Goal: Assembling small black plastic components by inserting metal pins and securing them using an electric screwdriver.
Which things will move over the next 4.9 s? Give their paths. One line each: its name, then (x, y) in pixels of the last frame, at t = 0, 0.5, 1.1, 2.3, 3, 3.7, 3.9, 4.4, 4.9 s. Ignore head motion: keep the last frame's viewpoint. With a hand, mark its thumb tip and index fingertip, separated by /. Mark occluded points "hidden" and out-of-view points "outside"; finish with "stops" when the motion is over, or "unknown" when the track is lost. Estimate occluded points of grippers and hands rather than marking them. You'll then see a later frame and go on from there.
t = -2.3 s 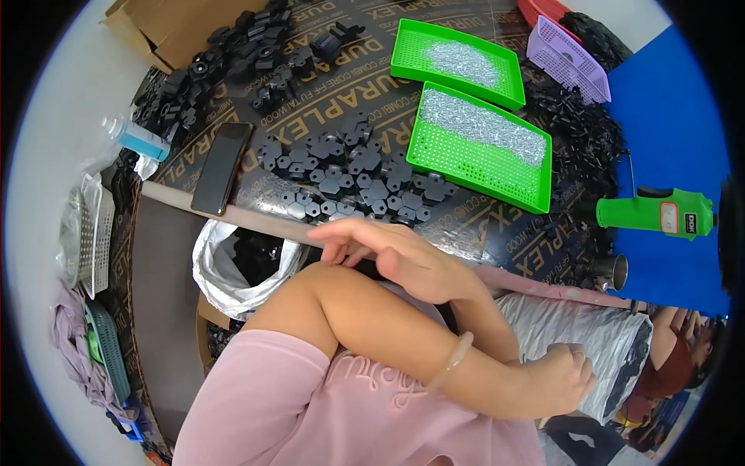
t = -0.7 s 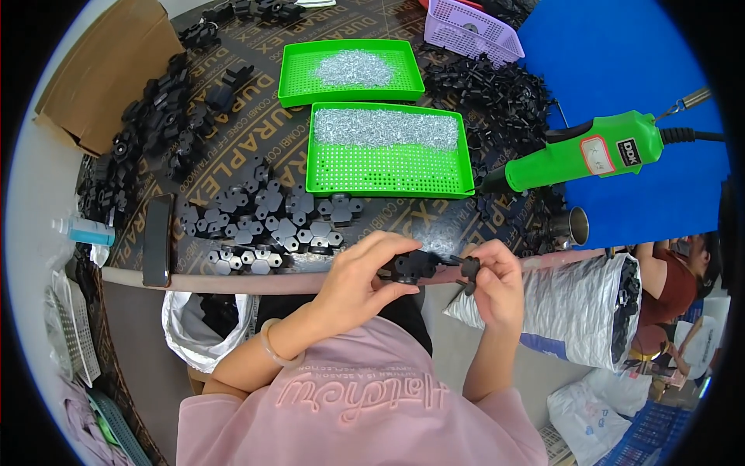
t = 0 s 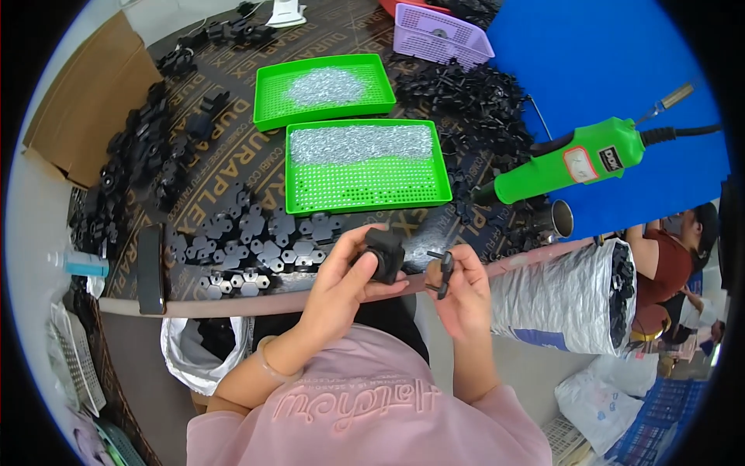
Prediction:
black plastic housing: (383, 254) (382, 257) (378, 274) (363, 264) (345, 260) (328, 256) stops
black plastic cover with pegs: (443, 273) (410, 261) (393, 267) (366, 259) (346, 255) (327, 252) stops
black plastic housing: hidden hidden hidden (199, 129) (322, 278) (373, 283) (376, 294) (378, 298) (382, 300)
black plastic cover with pegs: hidden hidden hidden hidden hidden (418, 290) (396, 296) (397, 303) (406, 291)
left hand: (372, 256)/(379, 229) (369, 255)/(380, 229) (395, 299)/(378, 238) (187, 141)/(200, 112) (332, 301)/(327, 225) (370, 314)/(370, 263) (374, 315)/(388, 264) (376, 322)/(393, 268) (386, 327)/(379, 273)
right hand: (454, 278)/(444, 254) (422, 263)/(418, 244) (390, 292)/(397, 239) (368, 266)/(370, 245) (464, 231)/(472, 227) (435, 278)/(425, 279) (408, 294)/(407, 282) (409, 297)/(411, 284) (404, 315)/(412, 268)

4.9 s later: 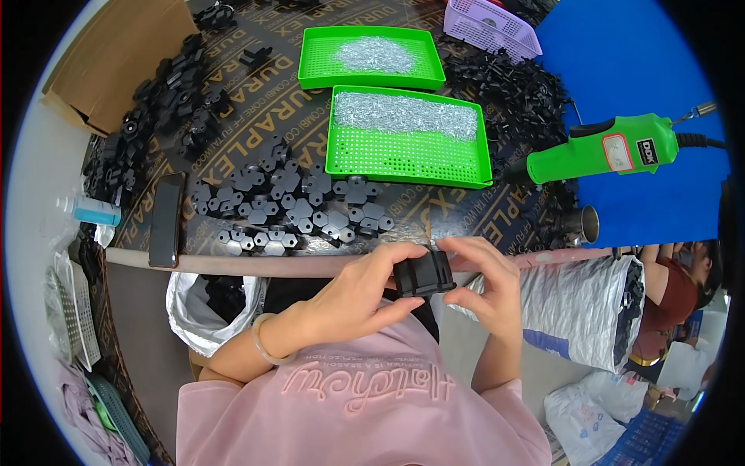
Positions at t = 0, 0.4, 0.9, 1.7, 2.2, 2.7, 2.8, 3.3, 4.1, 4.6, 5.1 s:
black plastic housing: (417, 275) (421, 284) (417, 260) (420, 270) (422, 268) (423, 272) (423, 275) (429, 233) (392, 202) stops
black plastic cover with pegs: (442, 269) (442, 285) (456, 298) (436, 299) (439, 284) (446, 269) (446, 272) (439, 227) (393, 198) stops
black plastic housing: hidden hidden hidden hidden hidden hidden hidden hidden (224, 140) (374, 249) (400, 259)
black plastic cover with pegs: hidden hidden hidden hidden hidden hidden hidden hidden hidden (525, 203) (514, 242)
left hand: (416, 304)/(419, 246) (407, 299)/(434, 261) (404, 282)/(422, 245) (396, 287)/(425, 250) (426, 314)/(427, 244) (420, 297)/(426, 251) (416, 301)/(424, 255) (279, 182)/(271, 143) (229, 162)/(221, 108) (373, 285)/(382, 217) (402, 290)/(409, 228)
right hand: (437, 293)/(451, 247) (445, 290)/(454, 273) (469, 298)/(473, 284) (452, 293)/(456, 278) (449, 284)/(455, 270) (446, 287)/(452, 241) (440, 299)/(445, 244) (432, 255)/(442, 230) (517, 200)/(527, 197) (513, 201)/(518, 198) (542, 239)/(533, 230)

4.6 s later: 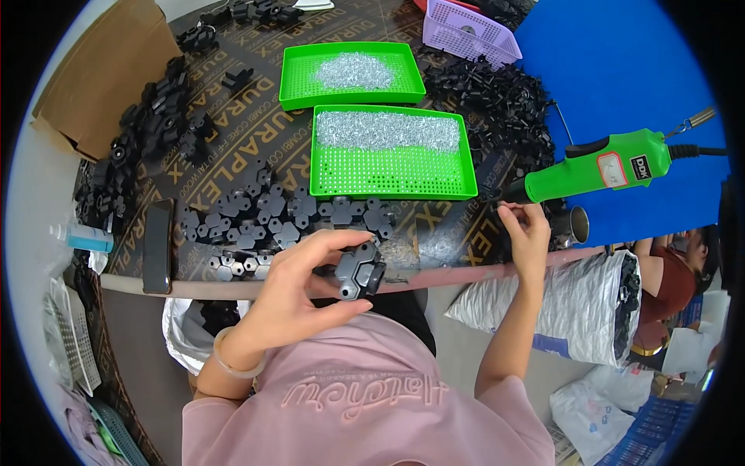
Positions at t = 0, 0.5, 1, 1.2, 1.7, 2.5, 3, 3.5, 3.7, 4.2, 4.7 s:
black plastic housing: (360, 270) (386, 278) (385, 285) (379, 287) (394, 285) (395, 292) (426, 276) (408, 230) stops
black plastic cover with pegs: (512, 210) (502, 251) (471, 275) (438, 290) (414, 297) (419, 286) (407, 270) (411, 223) stops
black plastic housing: hidden hidden hidden hidden hidden (188, 151) (188, 151) (189, 139) (176, 138) (352, 279) (380, 276)
black plastic cover with pegs: hidden hidden hidden hidden hidden hidden hidden hidden (494, 226) (498, 238) (475, 265)
left hand: (363, 304)/(368, 237) (392, 306)/(396, 245) (404, 318)/(397, 247) (411, 315)/(391, 252) (394, 291)/(399, 255) (407, 321)/(396, 268) (379, 302)/(367, 233) (195, 159)/(183, 127) (189, 151)/(171, 127) (370, 309)/(372, 233) (384, 301)/(395, 234)
right hand: (500, 208)/(505, 205) (531, 244)/(521, 236) (479, 277)/(481, 239) (467, 283)/(465, 259) (437, 286)/(435, 277) (424, 300)/(438, 268) (432, 301)/(454, 248) (420, 258)/(421, 240) (474, 227)/(485, 218) (491, 231)/(498, 228) (494, 262)/(481, 256)

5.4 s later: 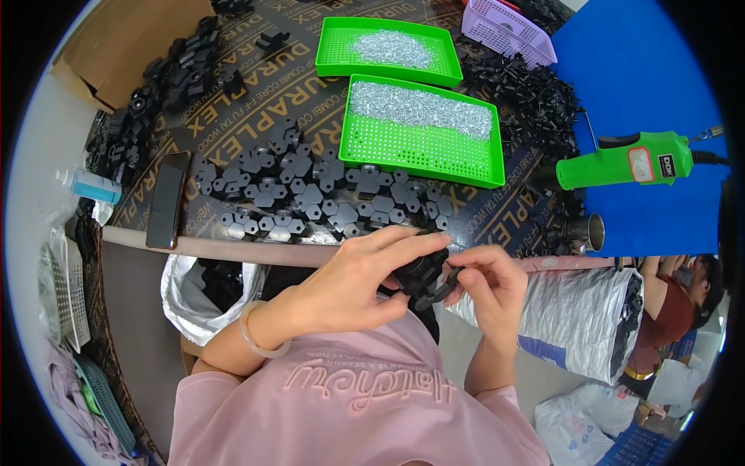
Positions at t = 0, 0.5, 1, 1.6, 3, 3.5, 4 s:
green electric screwdriver: (623, 163) (623, 163) (623, 163) (623, 163) (623, 132) (586, 129) (581, 127)
black plastic housing: (436, 210) (436, 210) (436, 210) (436, 210) hidden (475, 215) (475, 217)
black plastic cover with pegs: (440, 206) (440, 206) (440, 206) (440, 206) hidden (480, 215) (479, 215)
black plastic housing: (420, 274) (422, 278) (414, 272) (300, 82) (315, 94) stops
black plastic cover with pegs: (439, 289) (445, 278) (440, 269) (306, 78) (315, 89) stops
left hand: (398, 294)/(445, 236) (424, 312)/(444, 235) (409, 297)/(422, 230) (283, 94)/(298, 62) (468, 245)/(474, 209) (468, 245)/(477, 201) (469, 241)/(474, 202)
right hand: (450, 273)/(448, 261) (446, 278)/(458, 259) (429, 299)/(445, 241) (491, 239)/(501, 223) (600, 156)/(603, 112) (548, 131)/(560, 120) (539, 128)/(553, 120)

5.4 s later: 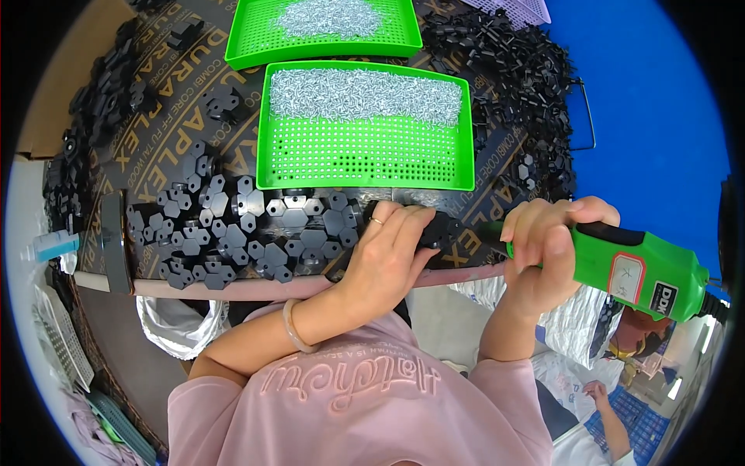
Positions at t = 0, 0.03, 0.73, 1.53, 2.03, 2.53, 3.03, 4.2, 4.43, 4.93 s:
green electric screwdriver: (611, 262) (611, 262) (599, 248) (584, 167) (614, 300) (573, 277) (581, 276) (576, 170) (574, 157) (604, 175)
black plastic housing: (340, 221) (340, 221) (340, 221) (340, 221) (340, 221) (340, 221) (340, 221) hidden hidden (429, 241)
black plastic cover with pegs: (340, 218) (340, 218) (340, 218) (340, 218) (340, 218) (340, 218) (340, 218) hidden hidden (435, 238)
black plastic housing: (436, 232) (436, 232) (435, 231) (438, 230) (436, 231) (436, 231) (442, 230) (458, 240) stops
black plastic cover with pegs: (446, 231) (446, 231) (444, 230) (443, 228) (441, 228) (439, 224) (445, 224) (462, 240) stops
left hand: (428, 249)/(433, 209) (428, 249)/(433, 210) (427, 249)/(432, 211) (428, 250)/(432, 210) (428, 249)/(431, 208) (424, 248)/(432, 208) (429, 251)/(436, 208) (360, 242)/(368, 206) (378, 250)/(395, 207) (429, 264)/(435, 206)
right hand: (554, 229)/(581, 204) (551, 228)/(579, 205) (529, 218)/(568, 189) (512, 128)/(539, 107) (558, 276)/(597, 226) (471, 245)/(516, 221) (500, 265)/(545, 219) (507, 129)/(532, 110) (502, 118)/(528, 102) (543, 125)/(563, 109)

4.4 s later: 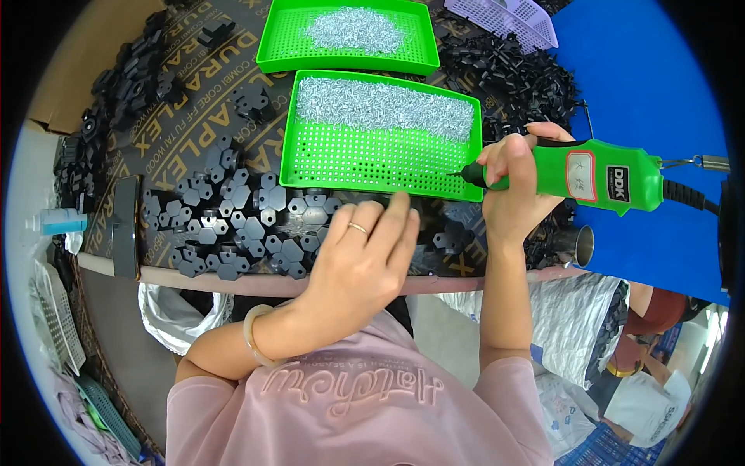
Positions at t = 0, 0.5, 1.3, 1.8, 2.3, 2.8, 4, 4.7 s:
green electric screwdriver: (575, 171) (603, 187) (597, 240) (585, 231) (581, 174) (578, 167) (569, 308) (575, 176)
left hand: (390, 254)/(408, 212) (436, 272)/(445, 215) (437, 265)/(429, 197) (440, 266)/(445, 214) (437, 271)/(441, 209) (434, 267)/(442, 212) (434, 267)/(443, 213) (342, 261)/(352, 223)
right hand: (511, 133)/(534, 120) (547, 139)/(566, 125) (500, 201)/(536, 178) (489, 200)/(526, 182) (508, 138)/(536, 118) (507, 135)/(531, 114) (495, 275)/(534, 253) (501, 140)/(527, 118)

